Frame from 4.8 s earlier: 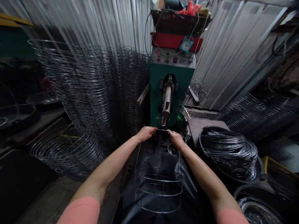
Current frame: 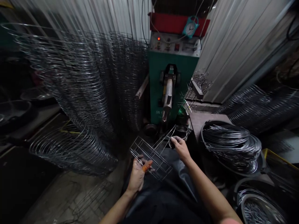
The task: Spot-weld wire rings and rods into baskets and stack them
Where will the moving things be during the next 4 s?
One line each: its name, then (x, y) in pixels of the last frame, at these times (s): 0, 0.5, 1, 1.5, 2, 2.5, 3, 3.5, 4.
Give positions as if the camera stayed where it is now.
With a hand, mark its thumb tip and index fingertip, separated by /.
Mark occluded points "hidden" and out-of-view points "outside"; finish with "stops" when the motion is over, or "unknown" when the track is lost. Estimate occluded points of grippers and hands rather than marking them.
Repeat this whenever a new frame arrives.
round wire basket with hoop handles: (151, 159) (152, 155) (152, 144) (151, 137) (152, 138) (152, 139) (149, 137) (150, 137) (163, 166)
left hand: (151, 161)/(142, 156) (152, 157)/(144, 152) (152, 143)/(144, 141) (153, 135)/(145, 134) (152, 134)/(145, 133) (152, 134)/(144, 133) (149, 131)/(142, 129) (150, 134)/(143, 131) (141, 156)/(148, 154)
right hand: (171, 137)/(170, 142) (170, 136)/(170, 141) (167, 126)/(168, 129) (167, 121)/(167, 124) (169, 119)/(168, 119) (168, 120)/(168, 120) (166, 118)/(166, 118) (185, 129)/(184, 128) (185, 175)/(183, 164)

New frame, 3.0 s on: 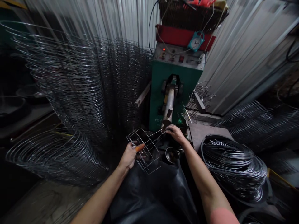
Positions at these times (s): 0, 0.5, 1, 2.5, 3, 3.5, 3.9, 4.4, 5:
round wire basket with hoop handles: (144, 151) (145, 152) (156, 188) (146, 176) (144, 171) (143, 173) (142, 174) (145, 171) (141, 175)
left hand: (144, 144)/(137, 141) (146, 149)/(139, 144) (133, 174)/(142, 171) (152, 196)/(143, 180) (143, 186)/(139, 175) unknown
right hand: (165, 131)/(164, 131) (185, 144)/(183, 143) (181, 203)/(180, 187) (180, 203)/(177, 191) outside outside (189, 198)/(188, 198) (184, 172)/(182, 175) (168, 158)/(167, 163)

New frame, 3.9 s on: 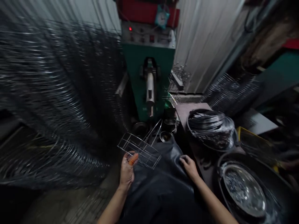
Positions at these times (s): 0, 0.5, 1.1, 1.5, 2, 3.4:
round wire basket with hoop handles: (139, 150) (141, 147) (138, 151) (139, 156) (139, 152) (138, 139)
left hand: (137, 158)/(133, 152) (135, 154)/(133, 150) (131, 158)/(130, 153) (145, 146)/(137, 135) (154, 135)/(151, 132) (152, 119)/(148, 119)
right hand: (182, 157)/(181, 159) (174, 140)/(173, 142) (158, 132)/(158, 136) (156, 132)/(156, 136) (155, 128)/(155, 133) (154, 117)/(153, 120)

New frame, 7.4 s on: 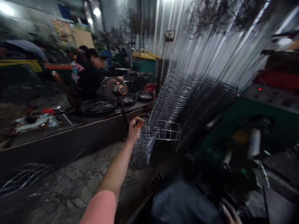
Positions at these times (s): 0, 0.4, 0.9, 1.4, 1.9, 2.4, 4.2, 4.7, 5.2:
round wire basket: (160, 130) (209, 200) (229, 213) (222, 212) (225, 213) (220, 210) hidden hidden (218, 200)
left hand: (143, 118)/(144, 122) (194, 153)/(193, 154) (236, 207)/(224, 192) (229, 208)/(218, 194) (231, 212)/(220, 198) (223, 202)/(217, 194) unknown
right hand: (226, 194)/(225, 190) outside/(242, 221) outside/(228, 220) outside outside unknown

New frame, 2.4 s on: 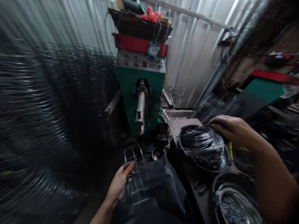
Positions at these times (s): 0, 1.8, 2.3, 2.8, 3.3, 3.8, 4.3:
round wire basket: (136, 174) hidden hidden (132, 169) (129, 162) (130, 152) (132, 148)
curved wire hoops: (206, 129) hidden hidden hidden (144, 151) (144, 143) (145, 141)
right hand: (210, 126)/(206, 125) (151, 152)/(150, 148) (148, 160)/(146, 156) (148, 157)/(150, 154) (147, 142)/(147, 144) (147, 134)/(148, 136) (148, 132)/(148, 134)

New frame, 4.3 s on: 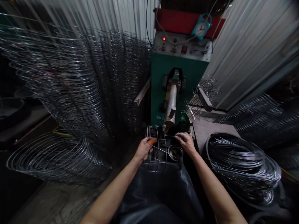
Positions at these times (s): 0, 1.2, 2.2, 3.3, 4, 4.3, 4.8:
round wire basket: (156, 149) (156, 148) (156, 144) (155, 143) (154, 142) (139, 162) (152, 197)
curved wire hoops: (170, 144) (172, 142) (171, 137) (172, 140) (171, 134) (172, 158) (177, 159)
left hand: (157, 139)/(154, 140) (158, 137)/(155, 137) (157, 133)/(154, 134) (159, 129)/(155, 130) (158, 133)/(155, 134) (129, 157)/(129, 157) (138, 172)/(147, 173)
right hand: (176, 135)/(174, 137) (177, 141)/(175, 140) (176, 137)/(175, 137) (176, 133)/(175, 134) (174, 138)/(174, 139) (198, 157)/(198, 146) (173, 206)/(168, 201)

